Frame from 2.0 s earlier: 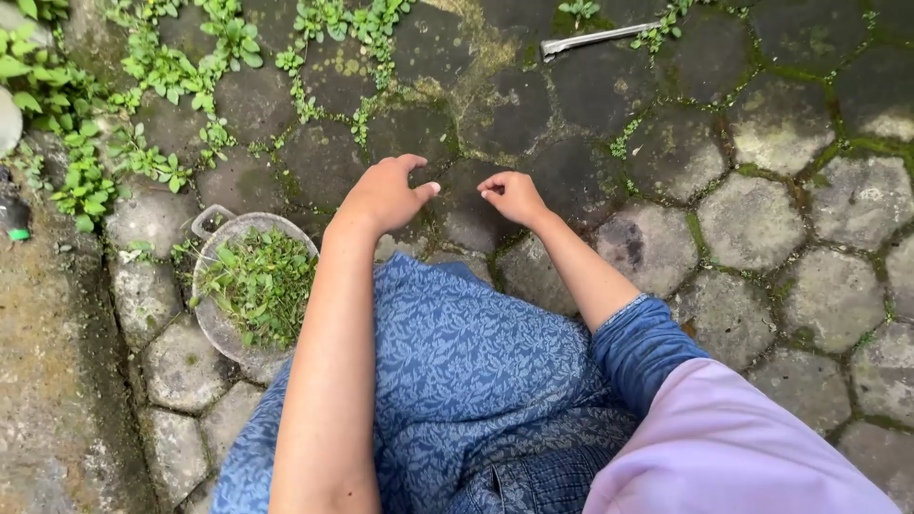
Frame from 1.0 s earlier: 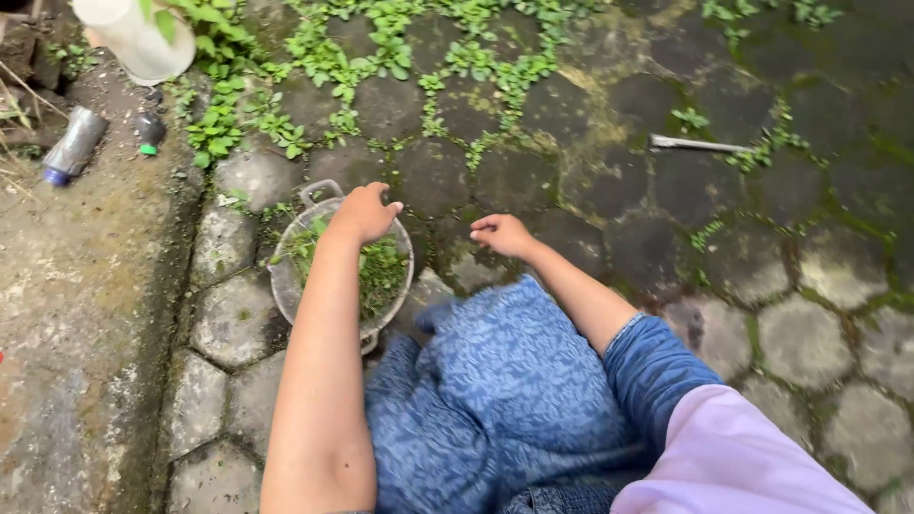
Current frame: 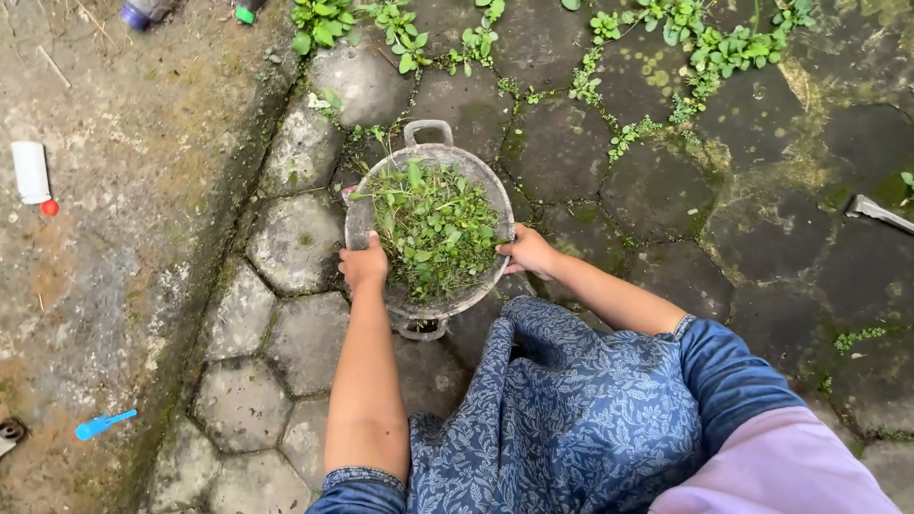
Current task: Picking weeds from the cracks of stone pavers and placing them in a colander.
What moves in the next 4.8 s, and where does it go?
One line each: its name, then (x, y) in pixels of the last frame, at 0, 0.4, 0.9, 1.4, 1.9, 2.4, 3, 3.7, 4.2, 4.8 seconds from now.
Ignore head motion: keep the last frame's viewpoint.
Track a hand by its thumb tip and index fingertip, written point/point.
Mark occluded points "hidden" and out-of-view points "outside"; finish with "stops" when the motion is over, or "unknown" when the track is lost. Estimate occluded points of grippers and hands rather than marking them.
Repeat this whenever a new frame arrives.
gray two-handled colander of weeds: (430, 231) (484, 204) (588, 222) stops
left hand: (375, 235)/(340, 252) (416, 187)/(382, 202) (535, 185)/(496, 178) (544, 194)/(508, 181) (651, 323)/(661, 287) (676, 375)/(686, 374) (672, 360)/(679, 360) (785, 391)/(786, 364) (803, 395)/(793, 375) (796, 385)/(790, 360)
right hand: (496, 247)/(496, 234) (550, 242)/(549, 227) (632, 275)/(634, 264) (643, 270)/(643, 260) (721, 282)/(720, 270) (729, 302)/(726, 289) (766, 335)/(762, 322) (788, 385)/(792, 377) (779, 368)/(794, 356) (814, 343)/(817, 342)

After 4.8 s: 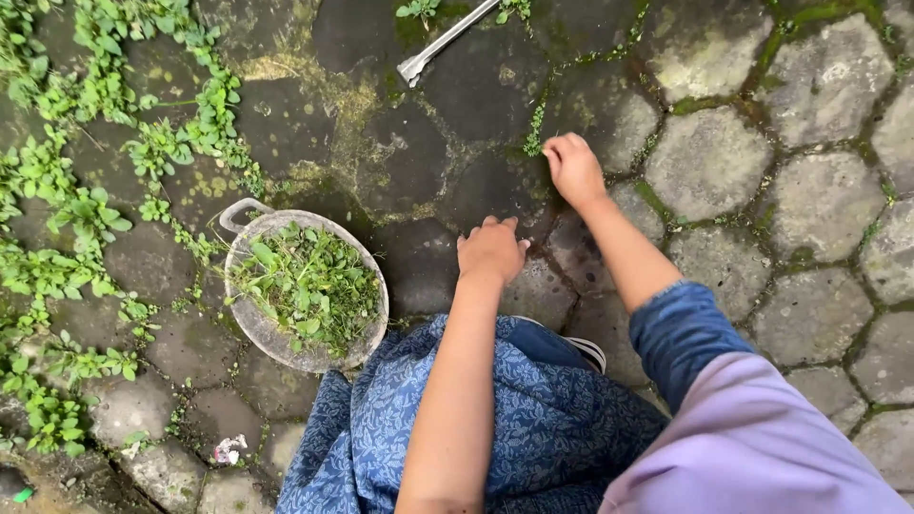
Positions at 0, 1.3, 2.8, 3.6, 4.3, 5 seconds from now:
small green weed sprig: (534, 131) (537, 138) (538, 155) hidden hidden hidden
left hand: (526, 244)/(514, 220) (526, 246)/(513, 218) (526, 247)/(514, 218) (525, 245)/(512, 219) (443, 211)/(408, 194) (592, 264)/(592, 227)
right hand: (549, 151)/(550, 147) (528, 144)/(538, 119) (541, 155)/(539, 152) (543, 139)/(545, 135) (329, 315)/(307, 302) (612, 171)/(625, 156)

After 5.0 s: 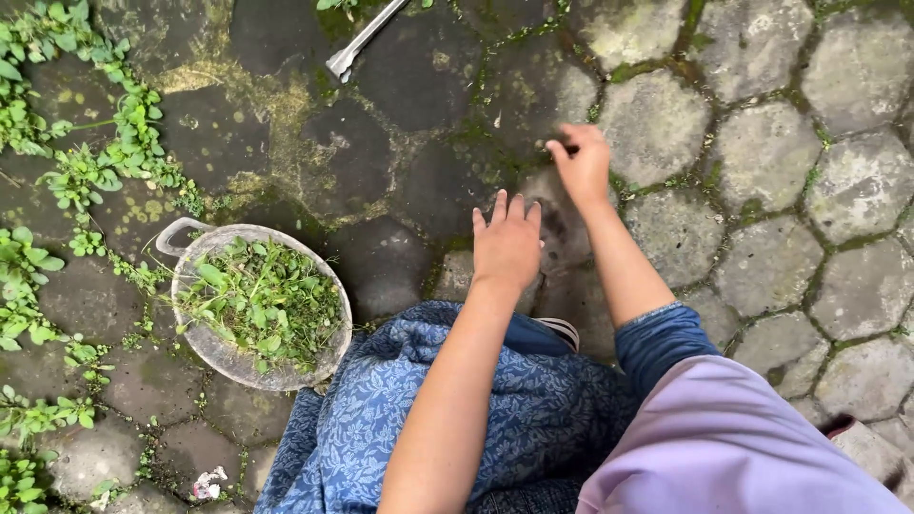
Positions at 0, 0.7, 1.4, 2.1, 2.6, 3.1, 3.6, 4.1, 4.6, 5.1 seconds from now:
gray two-handled colander of weeds: (261, 307) (261, 307) (261, 307) (261, 307) (261, 307) (261, 307) (247, 313) (260, 288) (331, 228) (334, 228)
left hand: (536, 243)/(532, 206) (520, 244)/(522, 223) (527, 248)/(516, 224) (517, 243)/(517, 224) (518, 240)/(500, 208) (328, 228)/(279, 221) (263, 268)/(243, 254) (296, 277)/(280, 252) (327, 288)/(309, 254) (359, 293)/(331, 252)
right hand: (550, 144)/(561, 127) (588, 122)/(593, 123) (598, 116)/(602, 111) (566, 158)/(573, 156) (546, 153)/(550, 151) (265, 318)/(259, 308) (310, 282)/(305, 261) (335, 269)/(335, 265) (427, 234)/(423, 223) (426, 218)/(445, 191)

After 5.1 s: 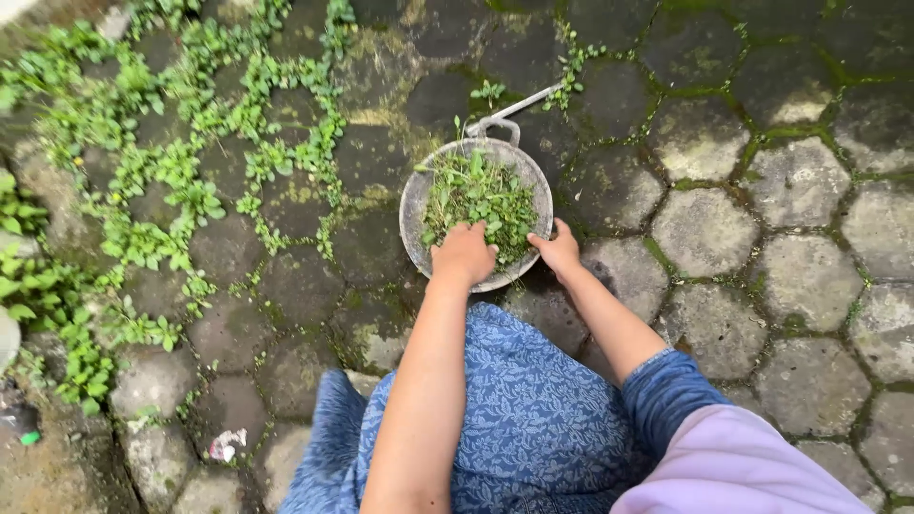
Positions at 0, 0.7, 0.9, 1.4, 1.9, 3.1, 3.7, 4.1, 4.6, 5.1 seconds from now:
gray two-handled colander of weeds: (476, 214) (495, 228) stops
left hand: (496, 249)/(480, 221) (642, 267)/(636, 227) (669, 300)/(659, 258) (666, 317)/(664, 271) (689, 336)/(684, 306) (679, 326)/(665, 301) (682, 333)/(673, 307) stops
right hand: (531, 238)/(548, 225) (606, 231)/(633, 202) (640, 252)/(669, 227) (670, 291)/(681, 279) (720, 318)/(722, 311) (718, 309)/(731, 306) (716, 307)/(718, 309) (721, 304)/(727, 303) (680, 303)/(683, 304) (676, 304)/(678, 304)

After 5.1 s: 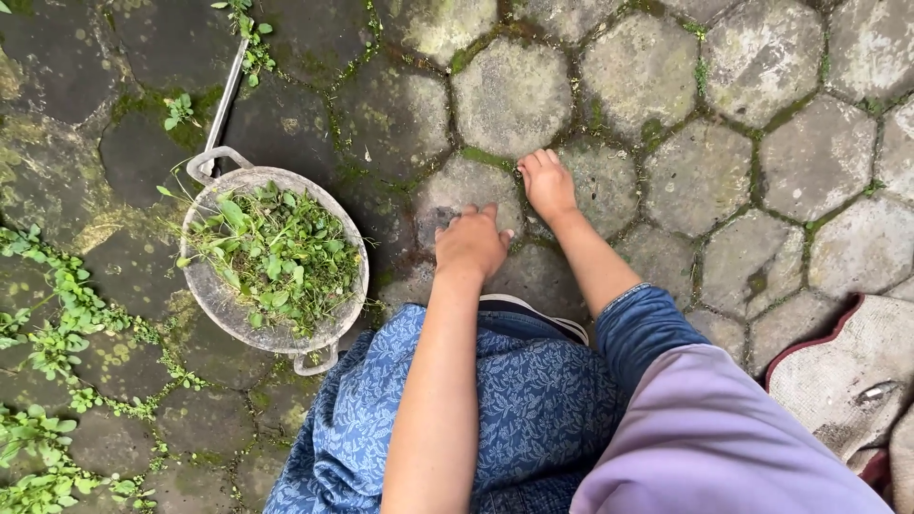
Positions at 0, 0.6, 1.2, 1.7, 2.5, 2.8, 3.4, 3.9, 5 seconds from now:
left hand: (509, 235)/(491, 209) (511, 227)/(494, 204) (513, 232)/(496, 206) (513, 237)/(497, 207) (515, 239)/(498, 208) (514, 240)/(498, 210) (514, 241)/(496, 210) (517, 243)/(498, 213) (522, 253)/(506, 222)
right hand: (519, 168)/(522, 165) (506, 160)/(505, 158) (518, 248)/(520, 239) (524, 236)/(527, 232) (544, 226)/(539, 219) (511, 233)/(511, 229) (524, 177)/(526, 171) (525, 173)/(525, 171) (589, 250)/(589, 245)

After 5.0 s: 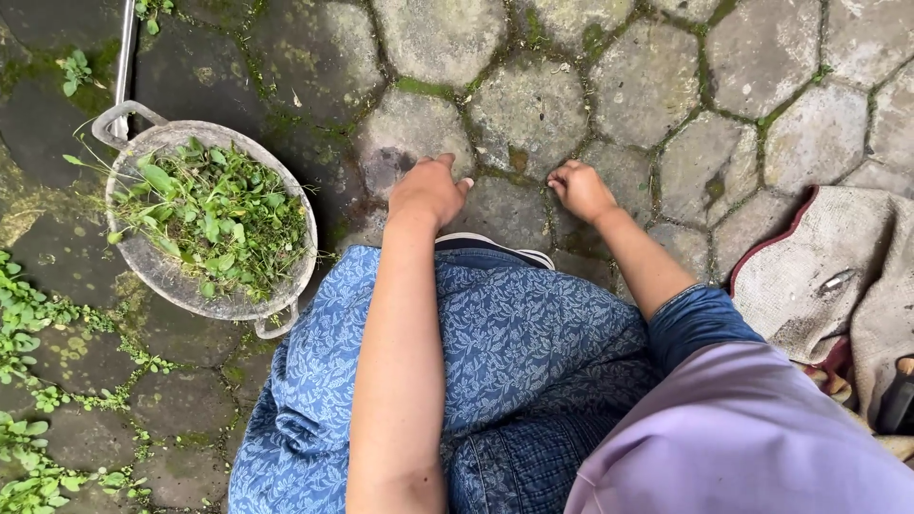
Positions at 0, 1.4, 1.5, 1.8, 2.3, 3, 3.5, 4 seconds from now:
right hand: (550, 183)/(550, 178) (554, 162)/(556, 159) (553, 164)/(556, 161) (554, 177)/(553, 170) (579, 145)/(584, 140) (578, 90)/(589, 77) (581, 72)/(585, 68) (548, 85)/(564, 73)

